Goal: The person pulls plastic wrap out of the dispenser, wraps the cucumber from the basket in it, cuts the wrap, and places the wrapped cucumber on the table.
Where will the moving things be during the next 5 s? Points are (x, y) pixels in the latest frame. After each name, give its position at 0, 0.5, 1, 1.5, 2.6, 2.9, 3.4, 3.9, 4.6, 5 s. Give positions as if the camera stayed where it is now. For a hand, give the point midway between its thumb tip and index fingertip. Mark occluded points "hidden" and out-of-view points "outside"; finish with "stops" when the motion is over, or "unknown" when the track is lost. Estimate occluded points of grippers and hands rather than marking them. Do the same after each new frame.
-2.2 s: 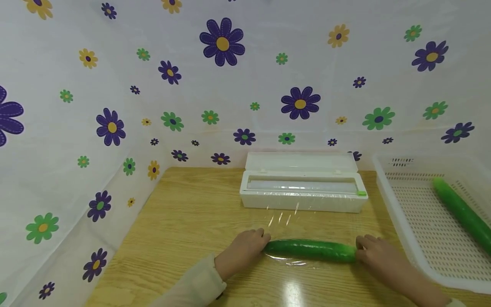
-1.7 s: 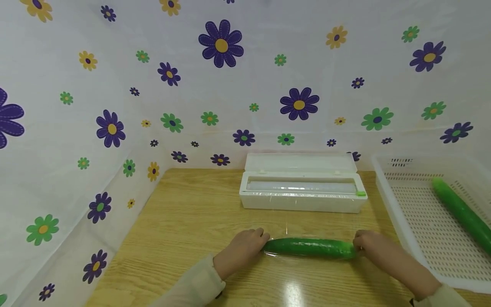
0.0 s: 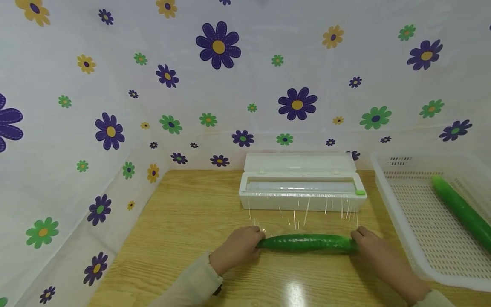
green cucumber: (308, 243) (307, 241) (307, 241) (306, 239) (305, 238) (305, 236) (305, 234) (304, 233) (303, 230) (303, 227)
left hand: (252, 239) (257, 233) (254, 231) (255, 227) (258, 234) (257, 229) (259, 228) (257, 225) (257, 224) (256, 218)
right hand: (338, 243) (336, 241) (334, 236) (330, 239) (331, 235) (333, 232) (332, 227) (335, 226) (331, 223) (332, 221)

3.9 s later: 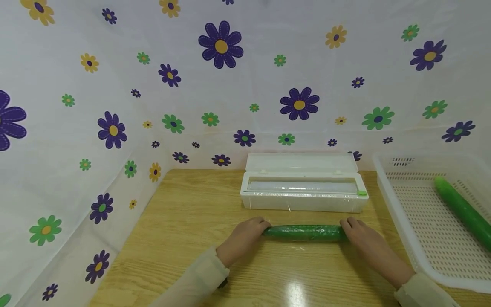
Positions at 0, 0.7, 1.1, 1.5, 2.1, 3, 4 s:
green cucumber: (305, 233) (305, 230) (305, 227) (304, 224) (305, 222) (304, 218) (304, 212)
left hand: (258, 225) (259, 224) (257, 218) (255, 215) (255, 212) (256, 211) (256, 206)
right hand: (336, 226) (333, 223) (334, 221) (333, 217) (332, 215) (334, 212) (336, 209)

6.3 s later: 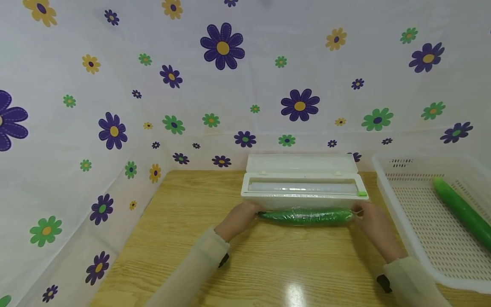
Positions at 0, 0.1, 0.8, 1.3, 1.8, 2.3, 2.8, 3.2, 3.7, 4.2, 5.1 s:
small green cutter slider: (362, 194) (362, 194) (362, 194) (362, 194) (362, 194) (362, 194) (364, 194) (365, 194) (361, 194) (336, 193) (273, 191)
left hand: (255, 209) (255, 209) (251, 211) (251, 212) (253, 211) (304, 188) (344, 191) (347, 192) (342, 191) (319, 191) (265, 190)
right hand: (339, 211) (339, 211) (347, 196) (341, 190) (339, 191) (339, 191) (339, 188) (340, 187) (340, 190) stops

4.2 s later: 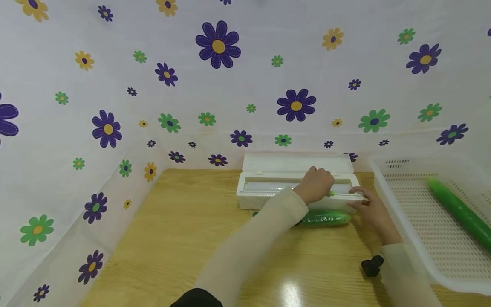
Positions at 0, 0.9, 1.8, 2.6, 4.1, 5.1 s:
clear plastic wrap sheet: (315, 212) (315, 212) (315, 212) (315, 212) (301, 217) (303, 220)
small green cutter slider: (331, 194) (269, 191) (250, 192) (241, 190) stops
left hand: (315, 191) (261, 190) (241, 189) (215, 187) (253, 204) (252, 219)
right hand: (334, 193) (333, 193) (335, 193) (334, 192) (338, 201) (338, 215)

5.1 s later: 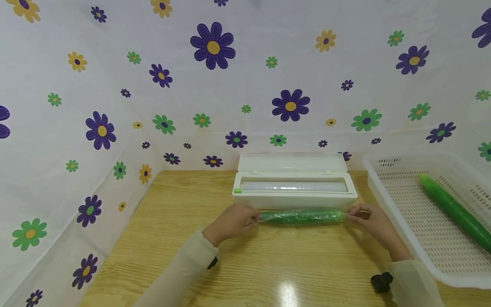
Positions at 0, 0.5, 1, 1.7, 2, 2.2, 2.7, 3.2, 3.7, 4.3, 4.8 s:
left hand: (249, 219) (247, 223) (249, 222) (247, 222) (246, 222) (241, 224) (243, 209) (241, 209) (240, 210) (261, 212) (257, 207)
right hand: (333, 213) (333, 219) (330, 211) (326, 211) (326, 215) (324, 216) (325, 216) (324, 214) stops

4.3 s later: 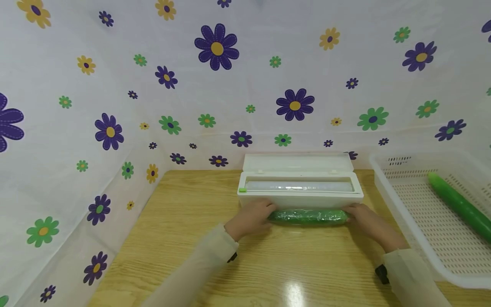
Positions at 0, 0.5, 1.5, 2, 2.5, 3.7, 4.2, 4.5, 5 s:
green cucumber: (302, 217) (302, 218) (302, 221) (300, 221) (296, 221) (300, 221) (289, 224) (265, 224) (223, 221)
clear plastic wrap sheet: (302, 217) (302, 218) (302, 221) (300, 221) (296, 221) (300, 221) (289, 224) (265, 224) (223, 221)
left hand: (265, 212) (261, 207) (273, 219) (274, 217) (274, 217) (260, 216) (243, 214) (220, 215) (185, 217)
right hand: (327, 212) (327, 212) (326, 211) (306, 215) (302, 218) (327, 213) (313, 223) (293, 221) (255, 216)

